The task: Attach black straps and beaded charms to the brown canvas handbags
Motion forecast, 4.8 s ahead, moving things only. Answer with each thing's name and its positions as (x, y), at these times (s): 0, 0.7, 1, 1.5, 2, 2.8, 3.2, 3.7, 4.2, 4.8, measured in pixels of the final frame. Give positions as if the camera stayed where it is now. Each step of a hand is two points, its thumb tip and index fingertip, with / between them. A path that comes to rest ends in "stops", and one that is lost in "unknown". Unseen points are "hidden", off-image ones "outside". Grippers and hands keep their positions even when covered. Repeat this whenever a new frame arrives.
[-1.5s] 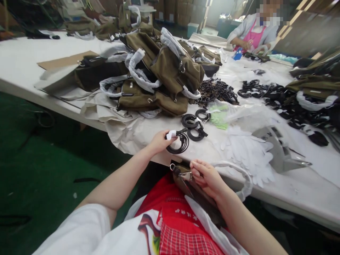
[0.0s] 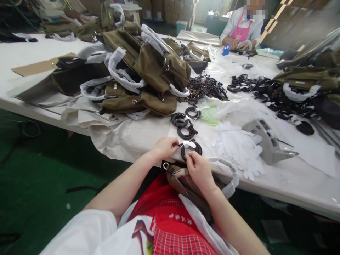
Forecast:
brown canvas handbag with wrapped handles: (190, 188) (188, 187) (189, 186) (191, 191) (191, 186) (194, 196) (194, 190) (192, 189) (193, 192) (192, 192)
coiled black strap with white wrap: (191, 149) (191, 151) (191, 150) (190, 151) (189, 149) (185, 151) (185, 150) (184, 148) (187, 149) (187, 148)
left hand: (178, 148)/(179, 148) (176, 152)/(182, 148) (181, 153)/(182, 152) (183, 147)/(182, 150) (188, 156)/(186, 157) (188, 162)/(190, 168) (189, 160)/(191, 165) (188, 158)/(192, 156) (193, 156)/(194, 154) (197, 156)/(196, 154)
right hand: (187, 157)/(185, 161) (184, 158)/(182, 162) (185, 156)/(183, 159) (187, 159)/(187, 164) (189, 159)/(194, 157) (192, 159)/(196, 158) (192, 160)/(194, 159) (192, 157)/(191, 161) (194, 159)/(194, 162) (196, 157)/(195, 160)

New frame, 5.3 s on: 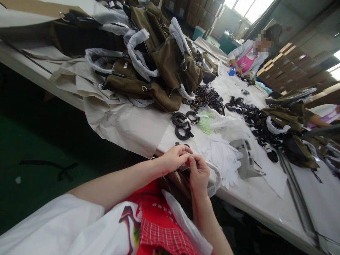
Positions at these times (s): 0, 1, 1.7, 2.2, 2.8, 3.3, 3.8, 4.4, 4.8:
brown canvas handbag with wrapped handles: (181, 188) (181, 187) (180, 187) (177, 189) (180, 188) (181, 189) (182, 192) (178, 191) (179, 173)
coiled black strap with white wrap: (184, 147) hidden hidden hidden hidden hidden (187, 156) (183, 151) (195, 130)
left hand: (194, 157)/(193, 155) (191, 157)/(193, 153) (191, 157)/(192, 153) (191, 156)/(191, 153) (190, 158)/(192, 155) (192, 157)/(193, 155) (187, 153)/(188, 152) (178, 177)/(179, 177) (187, 135)/(184, 135)
right hand: (191, 158)/(188, 160) (192, 158)/(189, 161) (191, 158)/(187, 160) (193, 160)/(187, 159) (192, 160)/(187, 163) (193, 160)/(188, 162) (197, 168)/(192, 171) (187, 221)/(182, 204) (200, 246)/(192, 250)

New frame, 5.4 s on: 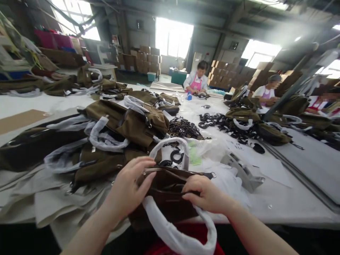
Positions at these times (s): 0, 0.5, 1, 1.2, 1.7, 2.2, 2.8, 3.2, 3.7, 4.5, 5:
brown canvas handbag with wrapped handles: (167, 195) (166, 185) (164, 185) (164, 188) (164, 185) (164, 185) (164, 185) (164, 185) (164, 185) (163, 195) (178, 200)
beaded charm with key ring: hidden (186, 129) (195, 131) (220, 160) (194, 227) (185, 219) (203, 198) (196, 208) (201, 215) (189, 183) (188, 187)
left hand: (152, 176)/(156, 166) (148, 175)/(144, 170) (149, 165)/(140, 156) (190, 179)/(184, 162) (197, 241)/(195, 230) (186, 224)/(185, 222) (205, 199)/(201, 181) (198, 194)/(200, 195) (191, 197)/(188, 198) (176, 154)/(171, 154) (187, 164)/(182, 166)
right hand: (183, 198)/(182, 200) (184, 128)/(184, 128) (193, 123)/(193, 125) (213, 133)/(212, 134) (207, 197)/(203, 189) (204, 205)/(203, 212) (206, 187)/(202, 190) (204, 197)/(203, 203) (194, 196)/(196, 201) (189, 172)/(189, 176) (186, 167)/(185, 171)

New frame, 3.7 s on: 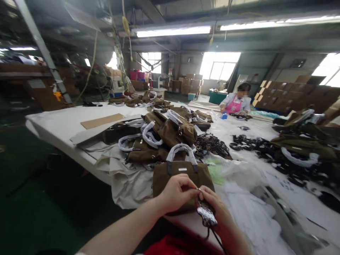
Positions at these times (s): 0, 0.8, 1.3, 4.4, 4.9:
brown canvas handbag with wrapped handles: (182, 181) (178, 190) (189, 197) hidden hidden
beaded charm with key ring: (206, 212) (203, 189) (200, 189) hidden hidden
brown canvas handbag with wrapped handles: hidden hidden hidden (190, 158) (193, 182)
left hand: (200, 193)/(197, 194) (196, 160)/(192, 159) (203, 169)/(199, 170) (178, 141)/(182, 138) outside
right hand: (202, 193)/(204, 201) (205, 179)/(204, 183) (202, 171)/(201, 174) unknown

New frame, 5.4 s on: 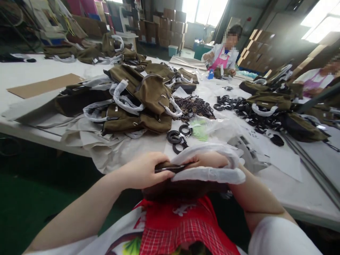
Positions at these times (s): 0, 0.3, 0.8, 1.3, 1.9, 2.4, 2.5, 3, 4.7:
brown canvas handbag with wrapped handles: (183, 181) (172, 188) (173, 156) (177, 158) (185, 162) (184, 160) (186, 160) (185, 163) hidden
left hand: (173, 171)/(170, 165) (172, 179)/(170, 181) (173, 150)/(172, 154) (158, 145)/(156, 145) (164, 149)/(166, 151) (167, 146)/(170, 146) (167, 147)/(170, 147) (168, 149)/(171, 150) unknown

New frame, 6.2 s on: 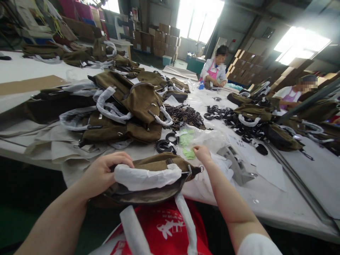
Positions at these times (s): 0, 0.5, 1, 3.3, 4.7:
brown canvas handbag with wrapped handles: (146, 183) (147, 182) (152, 173) (170, 171) (153, 196)
left hand: (130, 172)/(132, 174) (129, 169)/(133, 168) (139, 160)/(140, 158) (139, 178)/(152, 167) (175, 163)/(175, 170)
right hand: (194, 150)/(192, 151) (196, 148)/(198, 150) (197, 148)/(197, 146) (143, 180)/(145, 180) unknown

